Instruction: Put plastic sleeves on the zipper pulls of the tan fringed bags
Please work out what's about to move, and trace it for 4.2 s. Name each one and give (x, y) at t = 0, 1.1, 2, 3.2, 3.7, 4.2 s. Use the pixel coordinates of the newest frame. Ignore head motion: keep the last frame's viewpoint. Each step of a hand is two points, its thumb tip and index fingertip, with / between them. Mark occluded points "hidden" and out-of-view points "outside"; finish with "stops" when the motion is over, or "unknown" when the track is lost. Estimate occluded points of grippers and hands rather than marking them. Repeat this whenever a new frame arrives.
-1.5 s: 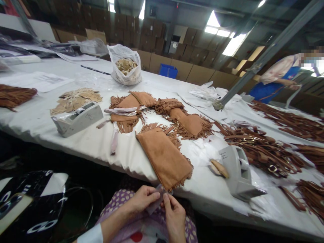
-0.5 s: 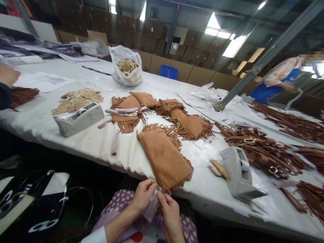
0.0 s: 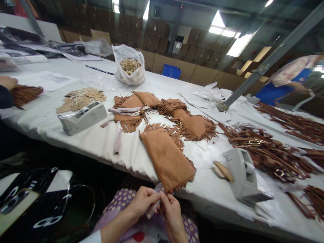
translucent plastic sleeve: (154, 205) (159, 196) (158, 197) hidden hidden hidden
left hand: (163, 191)/(159, 205) (155, 200)/(163, 196) (160, 189)/(160, 192) unknown
right hand: (160, 191)/(159, 199) (162, 188)/(160, 195) (160, 190)/(160, 199) (274, 186)/(264, 192) (282, 198)/(276, 200) (271, 215)/(264, 220)

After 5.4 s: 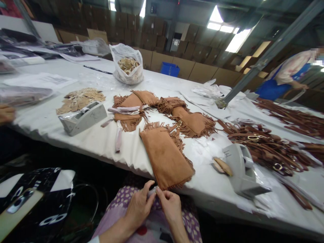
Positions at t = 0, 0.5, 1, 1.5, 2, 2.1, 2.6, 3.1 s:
tan fringed suede bag: (166, 157) (166, 157) (166, 157) (166, 157) (165, 159) (165, 159) (164, 160) (156, 162)
translucent plastic sleeve: (151, 194) (153, 202) (153, 198) (153, 193) (150, 206) (149, 207) hidden hidden
left hand: (154, 193)/(155, 184) (156, 187)/(154, 195) unknown
right hand: (157, 187)/(159, 201) (160, 193)/(158, 197) (170, 198)/(166, 198) (158, 200)/(159, 187) (164, 193)/(161, 178) (161, 195)/(158, 178) (187, 172)/(190, 169) (202, 172)/(200, 166)

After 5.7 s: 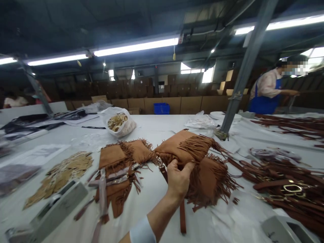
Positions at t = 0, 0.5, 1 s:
tan fringed suede bag: (183, 148) outside hidden
left hand: (194, 161)/(191, 159) outside unknown

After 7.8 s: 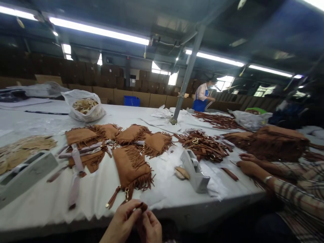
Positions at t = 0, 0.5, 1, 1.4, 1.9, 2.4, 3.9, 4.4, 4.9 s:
translucent plastic sleeve: (169, 199) (145, 215) (152, 214) (160, 207) (148, 209) (154, 204) (132, 201) (114, 220) outside
left hand: (142, 206)/(146, 204) (131, 222)/(134, 212) unknown
right hand: (142, 211)/(139, 208) (139, 223)/(133, 225) (145, 223)/(138, 219) (156, 205)/(153, 211) (149, 203)/(144, 209) (144, 208)/(137, 209) (119, 218)/(123, 212) (102, 242)/outside (117, 224)/(111, 227)

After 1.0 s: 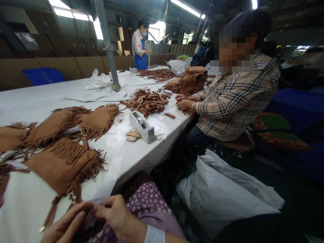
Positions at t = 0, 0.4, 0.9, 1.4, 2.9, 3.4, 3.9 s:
translucent plastic sleeve: (104, 190) (111, 178) (95, 192) (102, 181) (73, 198) (52, 234) outside
right hand: (91, 208)/(89, 207) (104, 182)/(105, 187) (90, 189)/(90, 195) (84, 198)/(81, 201) (54, 231)/(63, 218) outside (62, 231)/(57, 239)

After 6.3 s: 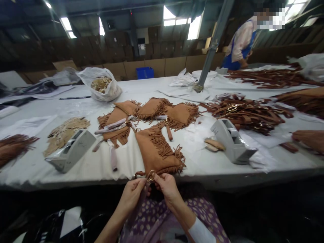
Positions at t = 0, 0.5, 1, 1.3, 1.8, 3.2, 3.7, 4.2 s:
translucent plastic sleeve: (139, 201) (141, 202) (146, 198) (147, 190) (153, 191) hidden hidden (160, 187)
small tan oblong tool: (214, 144) (214, 144) (214, 144) (214, 144) (214, 144) (214, 144) (218, 152) (235, 157)
left hand: (147, 179)/(149, 188) (148, 199)/(151, 202) (150, 194)/(152, 193) (149, 183)/(151, 194) (155, 180)/(156, 190) unknown
right hand: (153, 171)/(154, 178) (154, 177)/(156, 182) (155, 176)/(157, 185) (152, 175)/(155, 184) (158, 174)/(157, 183) (233, 141)/(247, 137) (216, 154)/(220, 142) (170, 187)/(169, 189)

